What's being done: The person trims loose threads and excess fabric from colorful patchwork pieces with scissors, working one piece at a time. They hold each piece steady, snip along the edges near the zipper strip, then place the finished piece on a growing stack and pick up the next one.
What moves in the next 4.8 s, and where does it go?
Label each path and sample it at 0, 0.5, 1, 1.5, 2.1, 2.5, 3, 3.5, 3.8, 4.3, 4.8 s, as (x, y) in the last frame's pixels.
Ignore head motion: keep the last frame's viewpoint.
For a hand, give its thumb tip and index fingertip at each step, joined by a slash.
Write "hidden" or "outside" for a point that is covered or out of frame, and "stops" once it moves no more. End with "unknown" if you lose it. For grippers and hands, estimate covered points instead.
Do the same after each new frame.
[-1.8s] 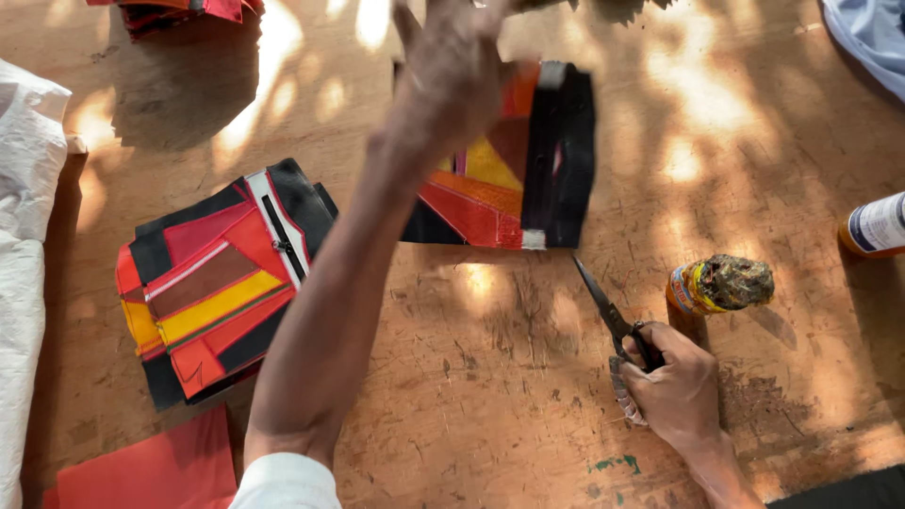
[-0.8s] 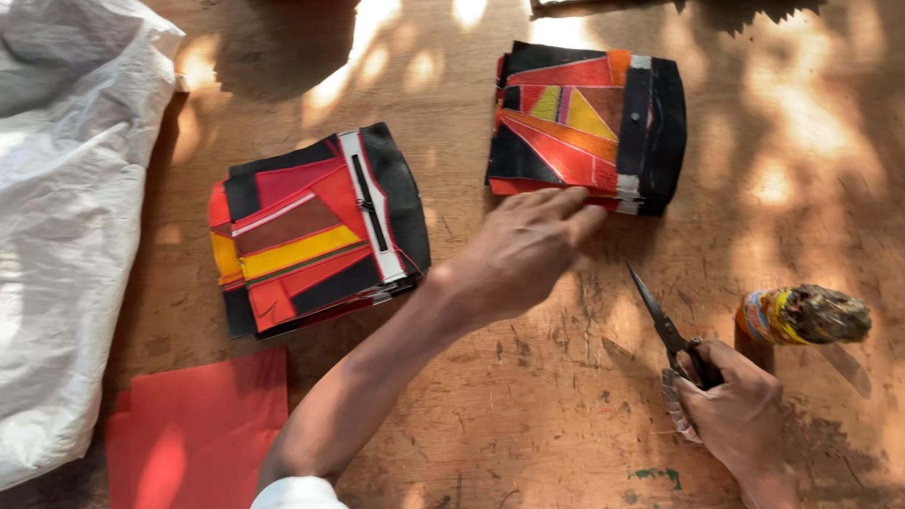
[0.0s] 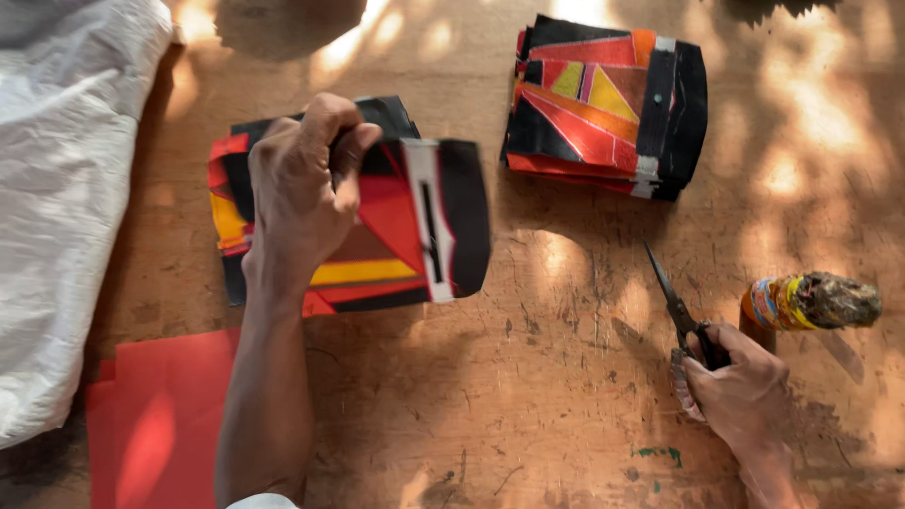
black scissors with wrapped handles: (680, 317) (689, 326) (688, 393) (684, 404) (650, 397) (644, 387) (672, 410) (657, 402) (646, 400) (679, 363) (670, 372)
patchwork piece with yellow stripe: (371, 226) (510, 317) (503, 314) stops
left hand: (374, 125)/(353, 131) (553, 243)/(548, 230) (570, 390)/(562, 385) (561, 365)/(573, 369) (559, 350)/(565, 345) (559, 347)/(574, 348) (550, 359)/(561, 363) (561, 374)/(561, 375) (533, 375)/(558, 369) (507, 373)/(528, 339) (485, 379)/(518, 344)
right hand: (688, 355)/(696, 342) (687, 354)/(700, 354) (684, 411)/(712, 412) (705, 442)/(719, 395) (675, 423)/(689, 382) (669, 399)/(681, 379) (708, 439)/(708, 387) (685, 428)/(691, 381) (674, 421)/(683, 386) (704, 385)/(725, 384) (692, 393)/(708, 387)

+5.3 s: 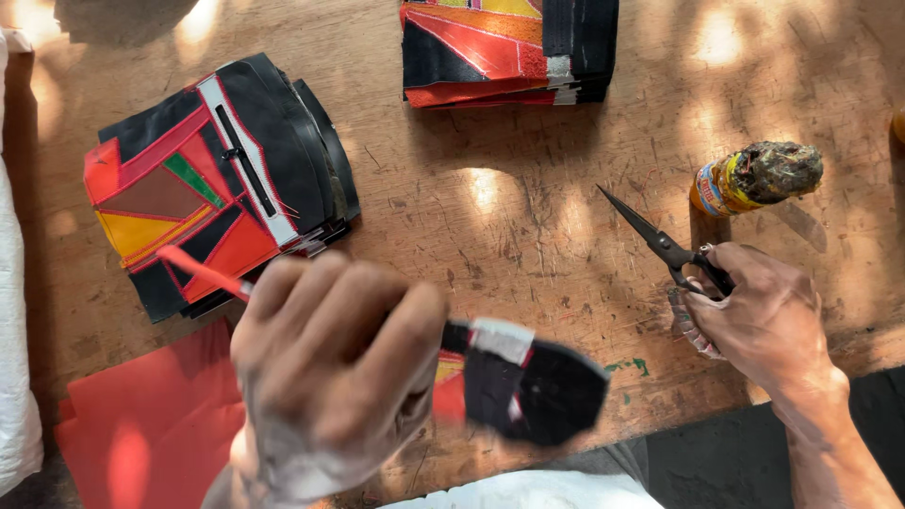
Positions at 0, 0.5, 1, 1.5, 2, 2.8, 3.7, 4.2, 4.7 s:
black scissors with wrapped handles: (670, 252) (652, 279) (608, 275) (589, 262) (632, 277) (592, 260) (625, 234) (633, 266) (623, 238)
patchwork piece with yellow stripe: (445, 365) (447, 291) (443, 290) (444, 289) (443, 289) (442, 289) (454, 347) (550, 97) outside
left hand: (422, 321)/(417, 310) (467, 232)/(471, 222) (512, 226)/(500, 233) (506, 216)/(495, 225) (499, 252)/(501, 258) (507, 232)/(512, 252) (466, 310)/(452, 254) (422, 68)/(476, 23) (520, 155)/(556, 16)
right hand: (689, 279)/(710, 284) (680, 309)/(690, 268) (634, 302)/(649, 273) (615, 279)/(636, 264) (662, 312)/(667, 263) (617, 274)/(636, 271) (636, 266)/(654, 260) stops

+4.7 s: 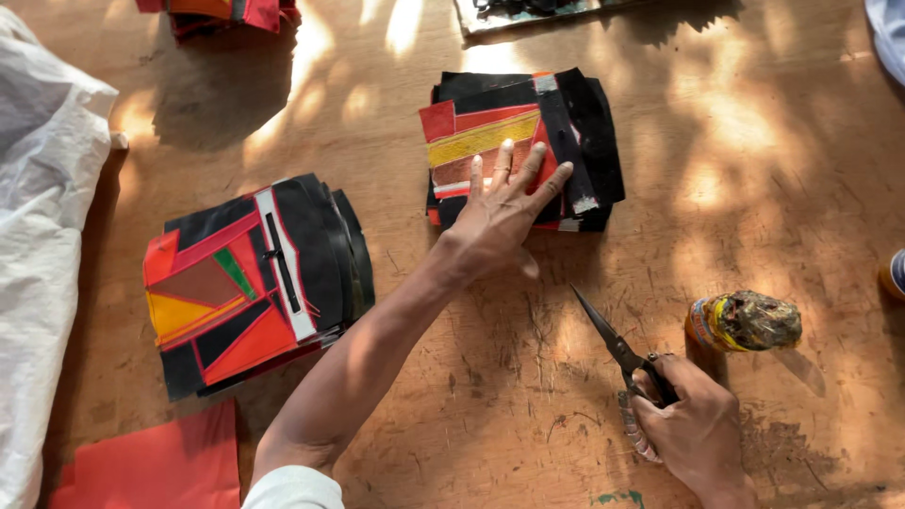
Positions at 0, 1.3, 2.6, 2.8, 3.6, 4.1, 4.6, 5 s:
black scissors with wrapped handles: (625, 356) (564, 341) (652, 414) (643, 434) (623, 429) (609, 420) (644, 442) (608, 435)
patchwork piece with yellow stripe: (520, 150) (517, 178) stops
patchwork piece with green wedge: (249, 283) (242, 275) (459, 364) stops
left hand: (529, 270)/(565, 161) (308, 353)/(299, 289) (506, 410)/(514, 398) (499, 392)/(512, 384) (523, 389)/(509, 390) (509, 386)/(498, 388) (503, 407)/(510, 408) (514, 404)/(513, 402)
right hand: (638, 390)/(654, 379) (561, 372)/(575, 365) (636, 445)/(675, 427) (644, 472)/(676, 416) (647, 453)/(657, 408) (640, 442)/(651, 414) (670, 467)/(675, 427) (637, 453)/(640, 417)

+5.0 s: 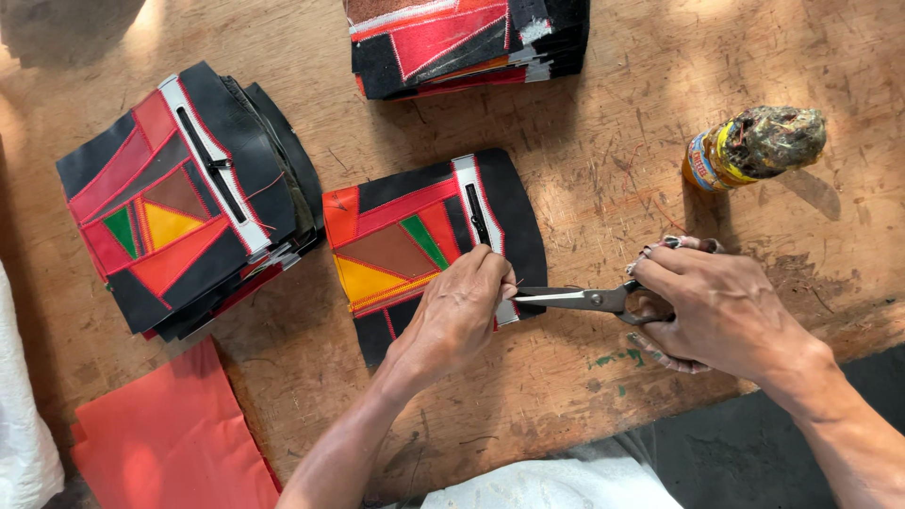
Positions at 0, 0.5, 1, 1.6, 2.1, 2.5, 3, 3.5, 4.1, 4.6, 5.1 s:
black scissors with wrapped handles: (608, 300) (636, 275) (656, 249) (616, 288) (599, 272) (580, 260) (603, 272) (589, 264) (591, 263) (590, 256) (611, 226)
patchwork piece with green wedge: (434, 254) (436, 254) (445, 302) (443, 315) (441, 315) (440, 317) (443, 315) (441, 315) (440, 316) (441, 316) (446, 328)
left hand: (504, 287)/(502, 286) (472, 331)/(464, 274) (387, 286)/(420, 236) (492, 257)/(489, 245) (487, 235)/(473, 241) (482, 230)/(470, 234) (475, 288)/(475, 286) (482, 281)/(468, 276) (476, 273)/(467, 276) (464, 248)/(455, 253) (450, 239)/(438, 233)
right hand: (640, 311)/(641, 275) (660, 297)/(674, 269) (680, 266)/(690, 239) (643, 312)/(650, 261) (627, 295)/(634, 249) (616, 275)/(626, 253) (633, 299)/(636, 241) (632, 280)/(628, 237) (632, 282)/(622, 232) (617, 276)/(630, 248) (632, 259)/(648, 250)

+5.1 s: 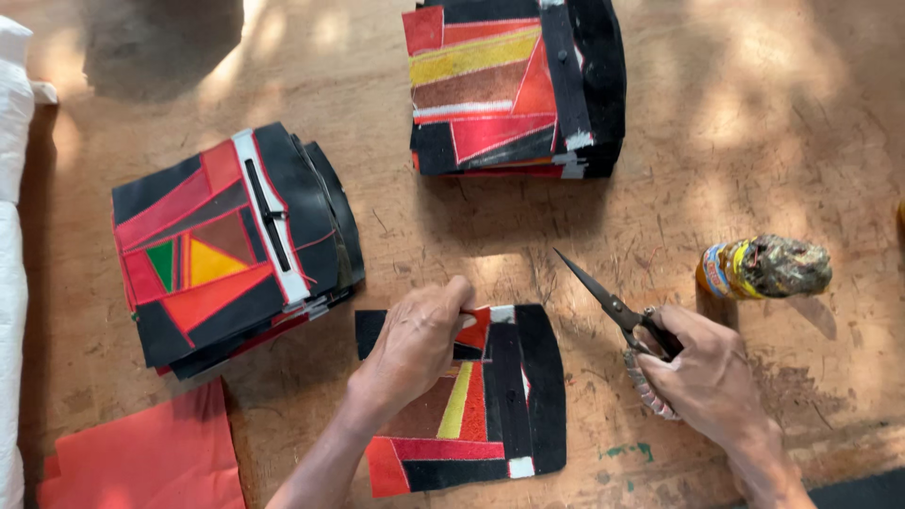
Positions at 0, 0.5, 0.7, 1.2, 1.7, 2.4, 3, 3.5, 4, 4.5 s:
black scissors with wrapped handles: (622, 315) (621, 314) (618, 316) (629, 308) (577, 311) (638, 306) (673, 355) (661, 394) (619, 378) (657, 373)
patchwork piece with green wedge: (461, 397) (525, 68) (513, 94) stops
patchwork piece with green and yellow triangles: (226, 242) (226, 242) (226, 242) (226, 242) (212, 240) (453, 319) (475, 328) stops
left hand: (475, 310)/(465, 303) outside (549, 184)/(569, 42) (496, 291)/(505, 213) (307, 272)/(286, 245) (528, 393)/(533, 372) (543, 351)/(542, 341) (522, 347)/(527, 343) (529, 347)/(527, 340) (516, 390)/(528, 389)
right hand: (641, 349)/(656, 343) (633, 352)/(651, 344) (630, 347)/(654, 341) (637, 343)/(655, 332) (594, 345)/(608, 335) (627, 332)/(639, 327) (695, 390)/(703, 361) (688, 431)/(696, 374) (648, 403)/(655, 358) (687, 403)/(698, 355)

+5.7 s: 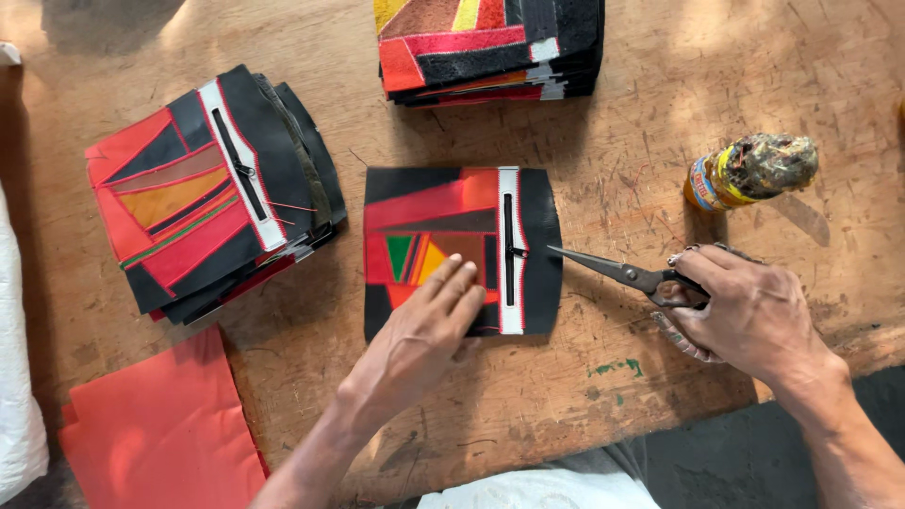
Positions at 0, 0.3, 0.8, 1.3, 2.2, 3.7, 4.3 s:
black scissors with wrapped handles: (641, 279) (649, 265) (659, 277) (621, 275) (584, 259) (589, 265) (627, 248)
patchwork piece with green and yellow triangles: (461, 252) (393, 291) (451, 308) stops
left hand: (471, 328)/(474, 284) (384, 303)/(403, 267) (468, 238)/(471, 218) (503, 238)/(493, 244) (493, 223)/(485, 227) (501, 225)/(487, 229) (492, 241)/(491, 237)
right hand: (669, 297)/(680, 275) (673, 286)/(688, 271) (681, 301)/(693, 273) (641, 301)/(660, 266) (615, 283)/(620, 239) (623, 287)/(624, 243) (646, 273)/(668, 267)

